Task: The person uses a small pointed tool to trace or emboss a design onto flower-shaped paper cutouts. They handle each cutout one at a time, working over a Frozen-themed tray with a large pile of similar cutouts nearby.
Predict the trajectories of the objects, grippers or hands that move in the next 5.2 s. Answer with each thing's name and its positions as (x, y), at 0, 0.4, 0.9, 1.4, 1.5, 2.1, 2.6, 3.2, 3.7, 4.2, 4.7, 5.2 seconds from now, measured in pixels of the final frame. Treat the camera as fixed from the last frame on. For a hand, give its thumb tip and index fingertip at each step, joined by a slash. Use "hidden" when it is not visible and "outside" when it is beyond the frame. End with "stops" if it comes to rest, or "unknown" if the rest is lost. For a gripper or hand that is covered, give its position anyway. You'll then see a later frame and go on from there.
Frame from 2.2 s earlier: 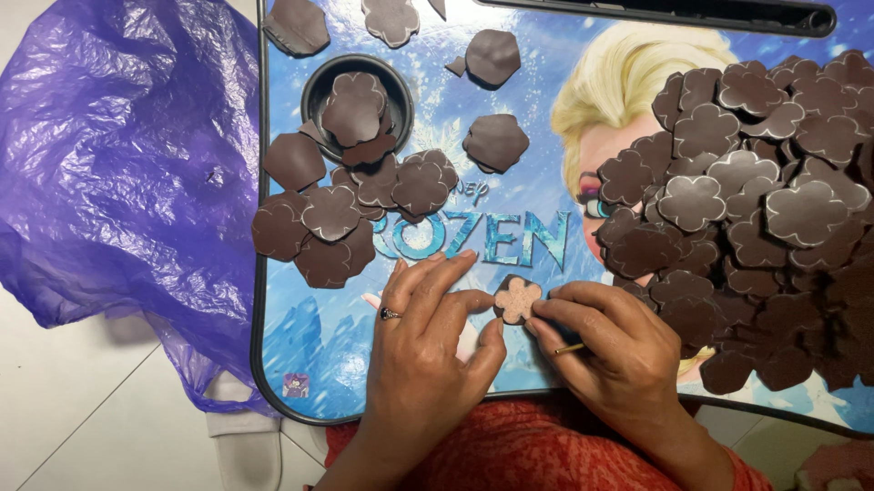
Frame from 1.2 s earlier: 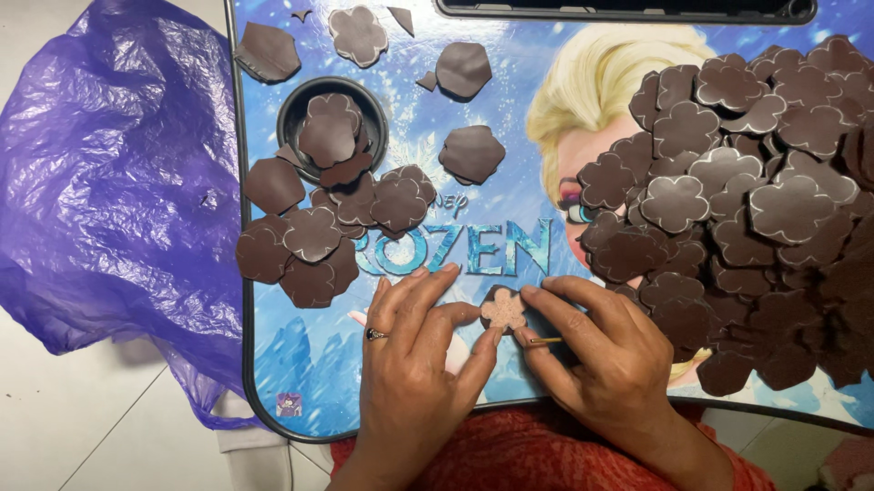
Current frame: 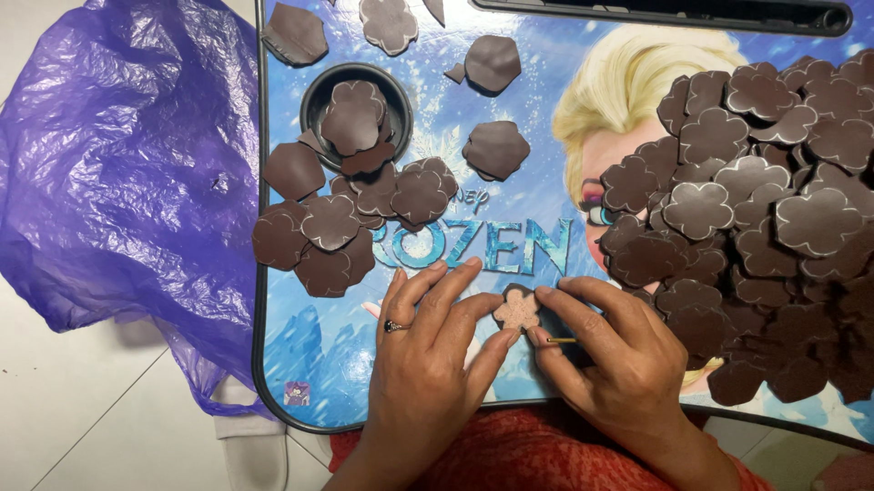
left hand: (513, 340)/(492, 299) (512, 343)/(484, 308) (510, 342)/(485, 309) (512, 340)/(487, 307) (513, 339)/(488, 305) (518, 357)/(512, 316) (512, 336)/(492, 297) (511, 332)/(490, 301) (514, 338)/(487, 301) (508, 334)/(484, 309) (510, 336)/(486, 309) (502, 345)/(510, 307)
right hand: (533, 332)/(546, 293) (544, 329)/(556, 292) (546, 330)/(555, 292) (558, 339)/(544, 296) (555, 338)/(539, 297) (559, 332)/(542, 291) (538, 324)/(539, 288) stops

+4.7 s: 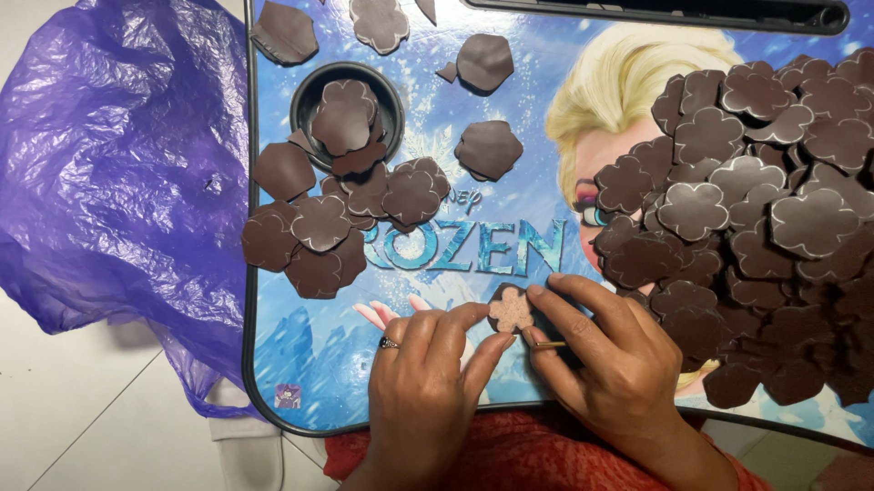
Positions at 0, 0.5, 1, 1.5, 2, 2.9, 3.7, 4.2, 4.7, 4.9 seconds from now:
thin pointed tracing tool: (550, 345) (552, 342) (656, 310) (578, 357) (571, 365) (575, 359) (570, 331) (577, 314) (589, 329) (595, 323)
tan flower template: (511, 310) (512, 305) (525, 299) (533, 299) (536, 300) (537, 300) (535, 301) (530, 302) stops
brown paper cutout: (511, 307) (510, 303) (524, 299) (530, 299) (533, 300) (535, 300) (531, 301) (528, 302) stops
left hand: (504, 339)/(480, 311) (497, 348)/(504, 309) (510, 364)/(523, 310) (526, 364)/(523, 313) (527, 376)/(512, 370) (532, 364)/(521, 330) (527, 367)/(523, 315) (521, 370)/(521, 308) stops
right hand: (531, 332)/(537, 290) (534, 331)/(540, 289) (658, 316)/(638, 297) (555, 344)/(554, 335) (545, 354)/(545, 342) (550, 346)/(551, 335) (547, 318)/(548, 313) (555, 303)/(558, 298) (569, 313)/(569, 313) (574, 309)/(574, 309)

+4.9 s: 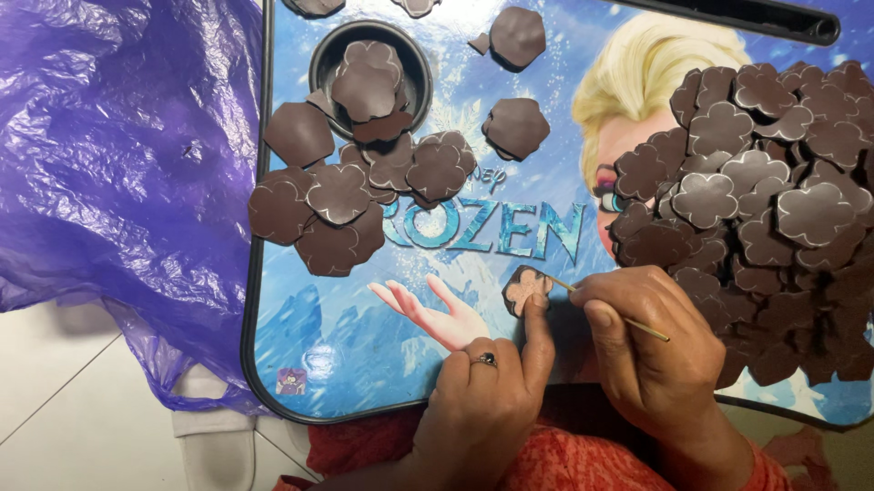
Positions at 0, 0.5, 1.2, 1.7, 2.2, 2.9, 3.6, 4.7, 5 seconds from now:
thin pointed tracing tool: (606, 307) (610, 315) (606, 327) (609, 342) (603, 343) (583, 350) (588, 348) (598, 328) (610, 311)
left hand: (515, 357)/(525, 296) (509, 360)/(521, 299) (506, 359)/(521, 300) (505, 363)/(523, 299) (504, 360)/(522, 300) (503, 322)/(524, 303) (509, 322)/(526, 305) (485, 336)/(525, 303) (483, 336)/(522, 304)
right hand: (587, 293)/(585, 294) (590, 303)/(588, 302) (589, 312)/(588, 313) (589, 327)/(588, 327) (581, 331)/(580, 329) (559, 343)/(560, 333) (568, 338)/(568, 332) (579, 316)/(577, 314) (591, 300)/(588, 297)

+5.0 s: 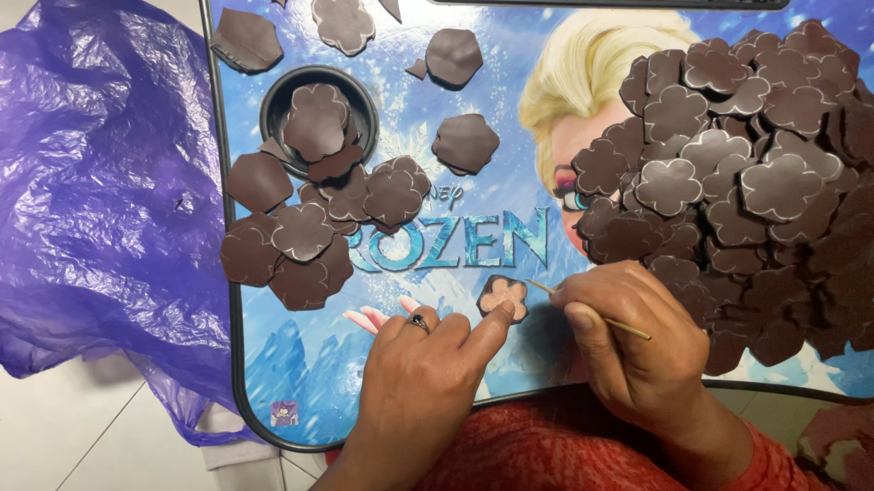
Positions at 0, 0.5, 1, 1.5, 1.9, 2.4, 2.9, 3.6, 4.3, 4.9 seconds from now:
thin pointed tracing tool: (587, 308) (586, 317) (591, 309) (503, 311) (501, 311) (658, 251) (534, 369) (483, 373) (483, 366) (500, 349)
tan flower template: (503, 299) (503, 300) (484, 303) (423, 291) (432, 288) (457, 290) (513, 338) (492, 336) (473, 334) (486, 323)
brown paper cutout: (501, 296) (501, 297) (504, 306) (491, 308) (484, 317) (614, 240) (603, 241) (619, 234) (431, 195) (343, 240)
left hand: (472, 345)/(506, 309) (481, 340)/(504, 308) (494, 313)/(474, 294) (425, 297)/(403, 251) (434, 299)/(424, 262) (458, 301)/(449, 265) (505, 342)/(507, 299) (603, 254)/(621, 209) (428, 224)/(399, 171) (358, 250)/(337, 230)
right hand: (567, 299)/(564, 296) (569, 307)/(567, 306) (618, 313)/(587, 310) (494, 327)/(499, 276) (488, 332)/(499, 303) (637, 259)/(646, 217) (520, 355)/(529, 328) (493, 354)/(511, 354) (486, 354)/(489, 321) (500, 344)/(500, 309)

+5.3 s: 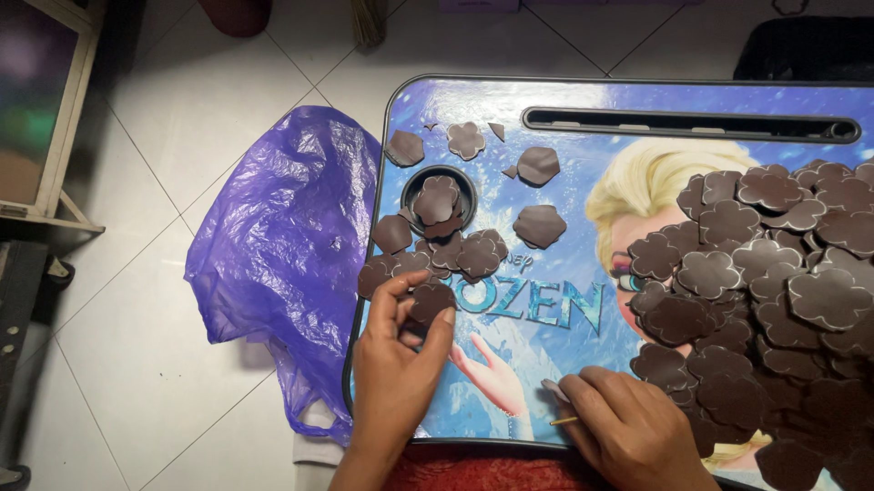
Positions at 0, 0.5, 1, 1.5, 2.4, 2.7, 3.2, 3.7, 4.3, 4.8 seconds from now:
thin pointed tracing tool: (565, 420) (562, 422) (568, 404) (668, 402) (581, 374) (582, 375) (607, 393) stops
tan flower template: (553, 390) (550, 391) (552, 379) (607, 371) (553, 365) stops
brown paper cutout: (539, 225) (539, 225) (547, 230) (545, 355) (552, 358) stops
left hand: (443, 315)/(415, 275) (504, 269)/(496, 234) (550, 248)/(542, 219) (544, 392)/(523, 333) (558, 394)/(533, 353) (550, 393)/(540, 352) (550, 394)/(532, 353) stops
right hand: (565, 416)/(567, 381) (560, 416)/(566, 381) (569, 400)/(567, 373) (626, 388)/(636, 368) (569, 368)/(588, 362) (573, 368)/(590, 359) (578, 398)/(584, 348) stops

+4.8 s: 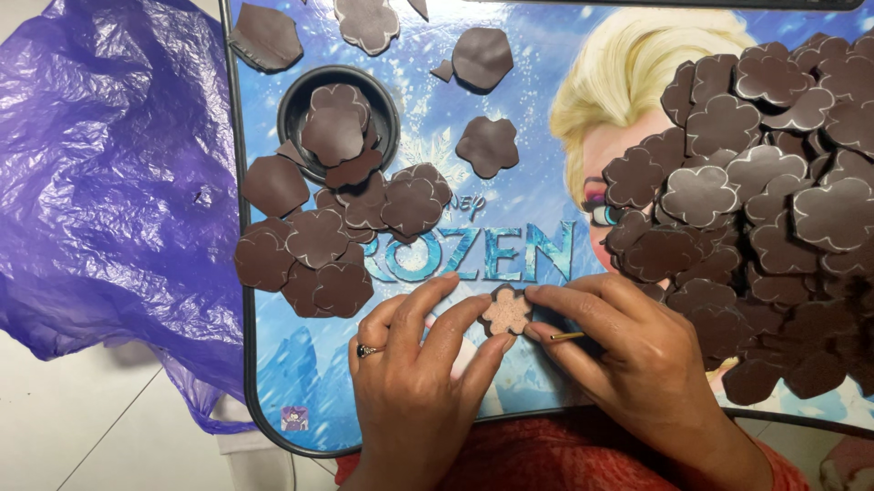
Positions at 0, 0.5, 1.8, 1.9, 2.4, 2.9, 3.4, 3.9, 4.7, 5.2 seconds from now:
thin pointed tracing tool: (567, 336) (565, 336) (563, 322) (558, 313) (624, 320) (580, 348) (576, 347) (567, 330) (571, 323) (561, 322)
tan flower template: (507, 311) (507, 310) (506, 310) (506, 311) (516, 300) (530, 292) stops
brown paper cutout: (507, 310) (507, 308) (506, 306) (506, 307) (515, 302) (527, 294) stops
left hand: (505, 342)/(479, 300) (493, 337)/(478, 303) (491, 342)/(478, 308) (492, 342)/(481, 306) (512, 356)/(512, 308) (527, 366)/(520, 313) (532, 360)/(519, 329) (526, 351)/(509, 309) (532, 361)/(522, 309) (530, 363)/(522, 313)
right hand: (537, 335)/(537, 290) (532, 335)/(535, 292) (536, 314)/(544, 287) (531, 311)/(543, 288) (610, 322)/(590, 299) (564, 341)/(555, 329) (550, 335)/(547, 326) (540, 318)/(539, 311) (546, 308)/(548, 305) (539, 311)/(537, 307)

